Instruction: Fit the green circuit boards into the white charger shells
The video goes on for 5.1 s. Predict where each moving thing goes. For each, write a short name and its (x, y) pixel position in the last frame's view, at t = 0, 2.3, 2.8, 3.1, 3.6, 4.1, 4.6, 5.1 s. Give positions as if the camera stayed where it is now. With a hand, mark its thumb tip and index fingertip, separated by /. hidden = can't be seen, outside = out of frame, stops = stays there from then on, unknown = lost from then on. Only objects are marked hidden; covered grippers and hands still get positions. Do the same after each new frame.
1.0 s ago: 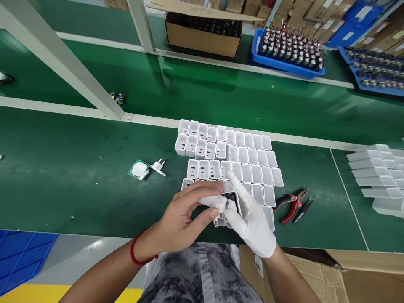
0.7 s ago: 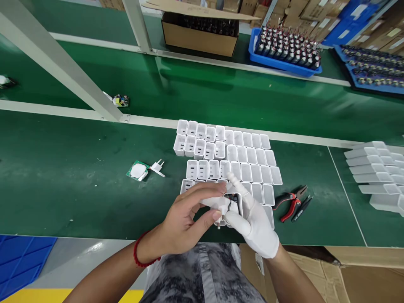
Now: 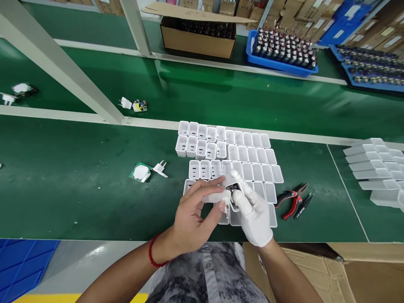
white charger shell with board and plug: (232, 194) (246, 100) stops
white charger shell: (189, 186) (190, 192) (160, 189) (159, 174) (191, 182) (202, 188) (205, 182) (206, 186)
green circuit board with plug: (140, 106) (140, 106) (165, 94) hidden (177, 192) (206, 197) (206, 188) (206, 191)
left hand: (223, 202)/(228, 191) (189, 202)/(192, 196) (173, 203)/(154, 166) (172, 185)/(152, 152) (209, 200)/(197, 160) (214, 199)/(209, 169) (215, 197)/(210, 165) (216, 195)/(210, 166)
right hand: (231, 187)/(227, 169) (260, 104)/(273, 100) (204, 119)/(197, 106) (203, 107)/(212, 76) (208, 195)/(241, 125) (218, 202)/(243, 144) (214, 196)/(235, 136) (210, 199)/(221, 136)

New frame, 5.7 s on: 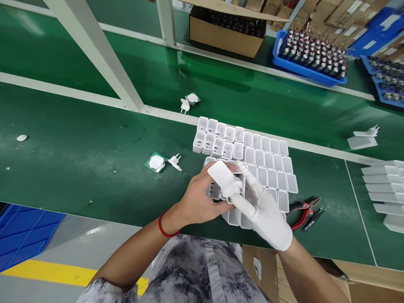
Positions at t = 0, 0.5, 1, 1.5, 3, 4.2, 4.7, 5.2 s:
white charger shell: (235, 187) (233, 188) (235, 187) (239, 189) (320, 123) stops
green circuit board with plug: (193, 98) (193, 98) (193, 98) (193, 98) (261, 116) hidden (249, 189) (252, 193)
white charger shell: hidden hidden hidden hidden (215, 186) (229, 180) (232, 191) (232, 196)
left hand: (242, 201)/(239, 173) (229, 194)/(234, 176) (241, 203)/(236, 173) (244, 202)/(245, 174) (203, 194)/(213, 194) (227, 195)/(228, 160) (231, 204)/(236, 171) (232, 207)/(244, 176)
right hand: (229, 192)/(232, 159) (231, 187)/(234, 158) (234, 179)/(226, 163) (238, 186)/(235, 162) (254, 110)/(260, 114) unknown

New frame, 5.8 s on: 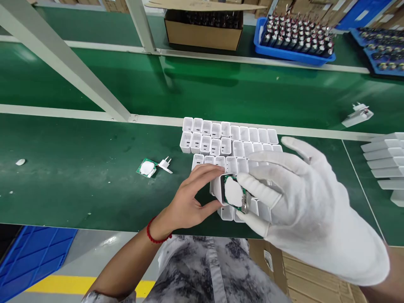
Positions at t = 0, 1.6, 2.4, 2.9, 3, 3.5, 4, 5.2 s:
white charger shell: (218, 189) (218, 189) (218, 189) (233, 192) (230, 189) (226, 190) (226, 187) (229, 192)
left hand: (225, 203)/(229, 171) (226, 204)/(226, 171) (241, 221)/(241, 158) (221, 196)/(222, 175) (229, 209)/(223, 186) (234, 203)/(222, 195) (231, 202)/(218, 189) (242, 197)/(227, 160)
right hand: (242, 192)/(241, 186) (245, 194)/(267, 141) (216, 192)/(216, 171) (238, 183)/(219, 169) (238, 182)/(220, 168) (227, 184)/(220, 165) (241, 178)/(222, 163) (230, 205)/(227, 168)

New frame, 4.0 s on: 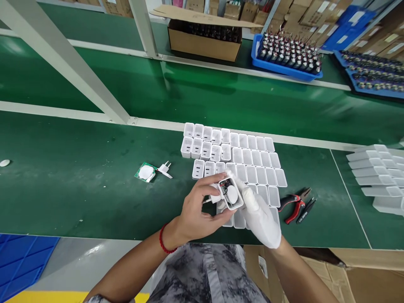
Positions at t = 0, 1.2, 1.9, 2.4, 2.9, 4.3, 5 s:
white charger shell: (230, 194) (232, 200) (253, 151) hidden hidden (320, 129) (320, 129)
green circuit board with plug: (146, 173) (146, 173) (146, 173) (146, 175) (136, 165) (266, 167) (227, 191)
white charger shell: (198, 169) (198, 169) (198, 169) (198, 169) (198, 169) (196, 170) (210, 185)
left hand: (234, 209)/(222, 195) (246, 204)/(230, 167) (205, 185)/(207, 183) (152, 180)/(149, 163) (142, 170)/(134, 155) (196, 179)/(198, 181) (218, 193)/(219, 161)
right hand: (244, 185)/(224, 169) (233, 212)/(230, 175) (271, 139)/(250, 131) unknown

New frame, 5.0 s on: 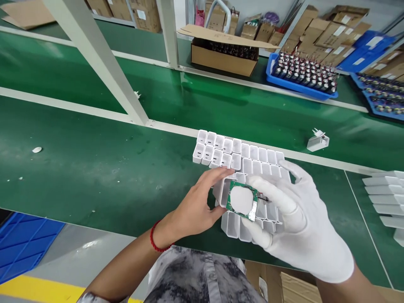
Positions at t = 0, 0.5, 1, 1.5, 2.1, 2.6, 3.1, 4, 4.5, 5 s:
green circuit board with plug: (242, 199) (246, 198) (243, 194) (240, 195) (237, 195) (232, 196) (235, 193) (231, 195) (232, 199) (263, 185)
white charger shell: (222, 192) (232, 193) (231, 190) (231, 190) (227, 193) (225, 195) (235, 194) (230, 193) (233, 197) (269, 177)
left hand: (228, 201)/(233, 170) (236, 205)/(241, 175) (234, 202)/(241, 175) (233, 198)/(242, 176) (239, 207)/(238, 179) (237, 216)/(237, 178) (233, 197)/(233, 174) (237, 214)/(223, 203) (234, 221)/(223, 205) (230, 202)/(229, 178)
right hand: (249, 208)/(247, 181) (249, 205)/(241, 184) (249, 199)/(239, 183) (245, 195)/(233, 180) (231, 202)/(227, 184) (227, 199)/(225, 183) (236, 198)/(225, 176) (242, 184)/(221, 176) (236, 215)/(233, 172) (249, 194)/(255, 165)

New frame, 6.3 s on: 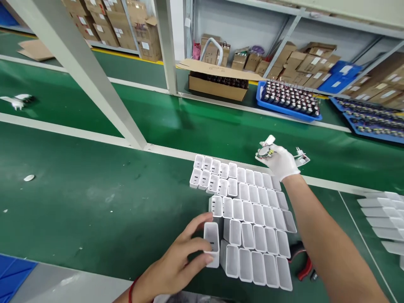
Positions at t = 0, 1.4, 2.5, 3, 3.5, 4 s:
white charger shell: (211, 242) (226, 243) (228, 241) (241, 236) (237, 239) (235, 227)
green circuit board with plug: hidden hidden (237, 247) (237, 244) (236, 242) (233, 230)
left hand: (207, 255)/(210, 260) (238, 265)/(232, 212) (237, 259)/(233, 209) (252, 264)/(245, 207) (231, 250)/(235, 228) (233, 242)/(233, 220)

